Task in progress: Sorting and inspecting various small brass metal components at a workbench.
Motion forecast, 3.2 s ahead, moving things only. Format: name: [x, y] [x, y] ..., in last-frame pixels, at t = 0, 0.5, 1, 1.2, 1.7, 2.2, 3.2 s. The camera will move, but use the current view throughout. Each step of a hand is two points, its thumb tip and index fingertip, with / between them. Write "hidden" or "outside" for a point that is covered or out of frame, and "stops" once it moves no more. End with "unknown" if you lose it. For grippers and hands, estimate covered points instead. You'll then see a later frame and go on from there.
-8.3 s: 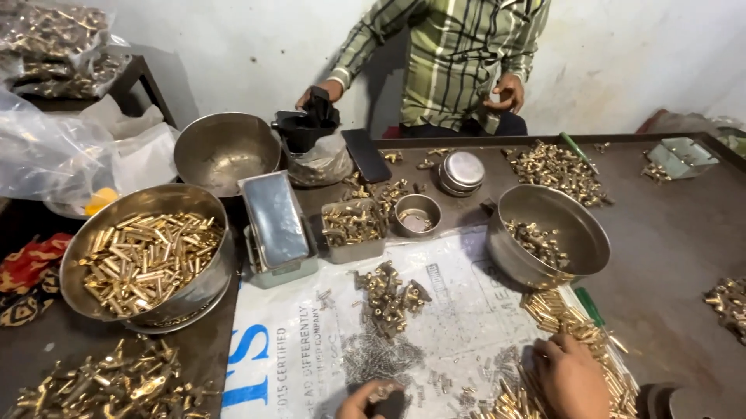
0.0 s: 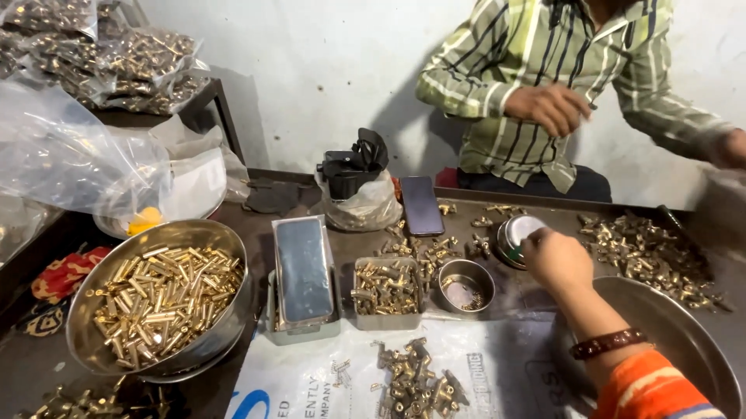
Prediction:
green-handled screwdriver: [516, 254] [555, 405] outside stops
right hand: [528, 245]/[534, 246] [569, 418]/[577, 401] unknown

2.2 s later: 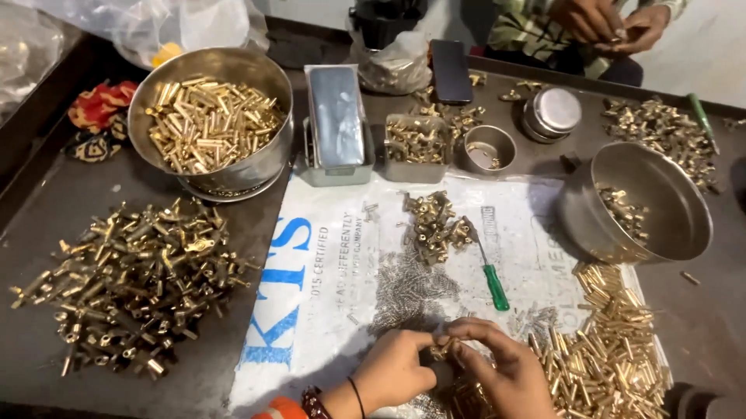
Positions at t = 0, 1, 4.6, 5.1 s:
left hand: [442, 371]/[446, 352] [442, 320]/[453, 344] [420, 329]/[426, 322] [419, 329]/[431, 325]
right hand: [462, 352]/[455, 335] [493, 306]/[487, 293] [459, 265]/[466, 239] [459, 282]/[465, 263]

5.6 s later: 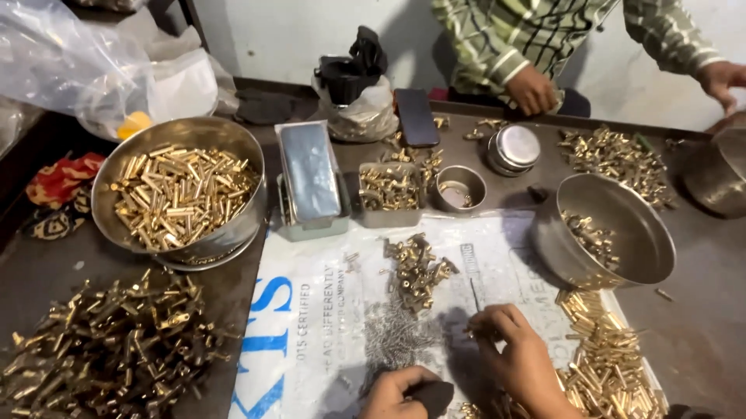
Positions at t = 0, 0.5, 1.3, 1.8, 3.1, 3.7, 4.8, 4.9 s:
small flanged brass fitting: [476, 332] [444, 380] [440, 399] [445, 417] [425, 395] [420, 415] hidden hidden
left hand: [432, 402]/[444, 390] [440, 405]/[438, 386] outside/[456, 390] outside/[456, 408] [425, 415]/[436, 387] outside/[443, 408] [416, 381]/[430, 394] [408, 370]/[423, 395]
right hand: [485, 342]/[479, 324] [480, 328]/[475, 314] [466, 403]/[462, 385] outside/[464, 412] [459, 405]/[452, 391] [443, 405]/[449, 393] [482, 372]/[475, 356] [475, 371]/[471, 354]

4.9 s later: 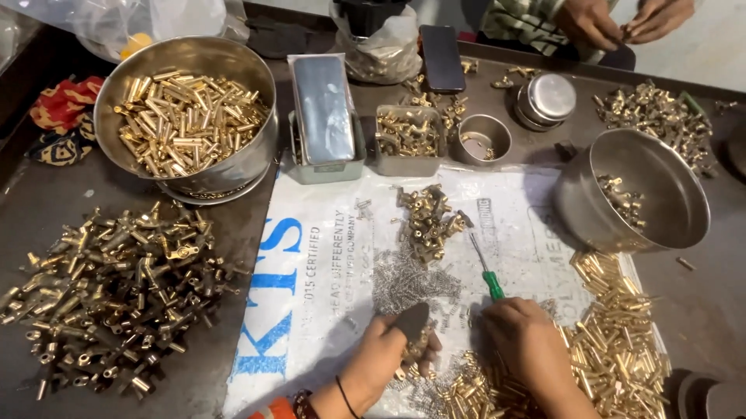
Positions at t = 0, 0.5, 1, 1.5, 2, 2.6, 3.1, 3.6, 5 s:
handful of small brass fittings: [416, 348] [414, 344] [418, 344] [420, 348] [425, 347] [425, 353] [421, 351] [439, 356] [417, 336]
left hand: [420, 319]/[434, 345] [414, 322]/[432, 344] [410, 320]/[431, 330] [418, 315]/[436, 335] [416, 316]/[432, 330] [417, 314]/[432, 331] [417, 308]/[444, 324] [459, 369]/[441, 348] [414, 313]/[430, 323]
right hand: [489, 325]/[486, 309] [469, 342]/[464, 328] [480, 325]/[476, 305] [478, 331]/[472, 320] [454, 353]/[454, 340] [447, 355]/[449, 345] [487, 324]/[481, 314] [457, 364]/[448, 356] [503, 348]/[500, 336]

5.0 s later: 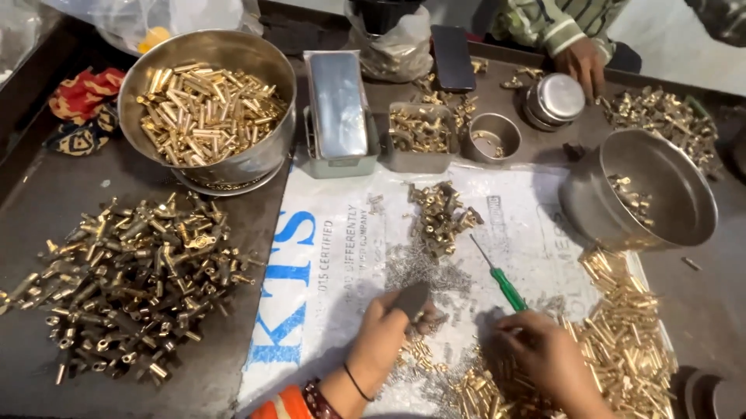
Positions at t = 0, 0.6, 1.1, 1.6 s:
right hand: [501, 336]/[498, 325] [477, 340]/[474, 326] [503, 335]/[499, 312] [454, 334]/[448, 320]

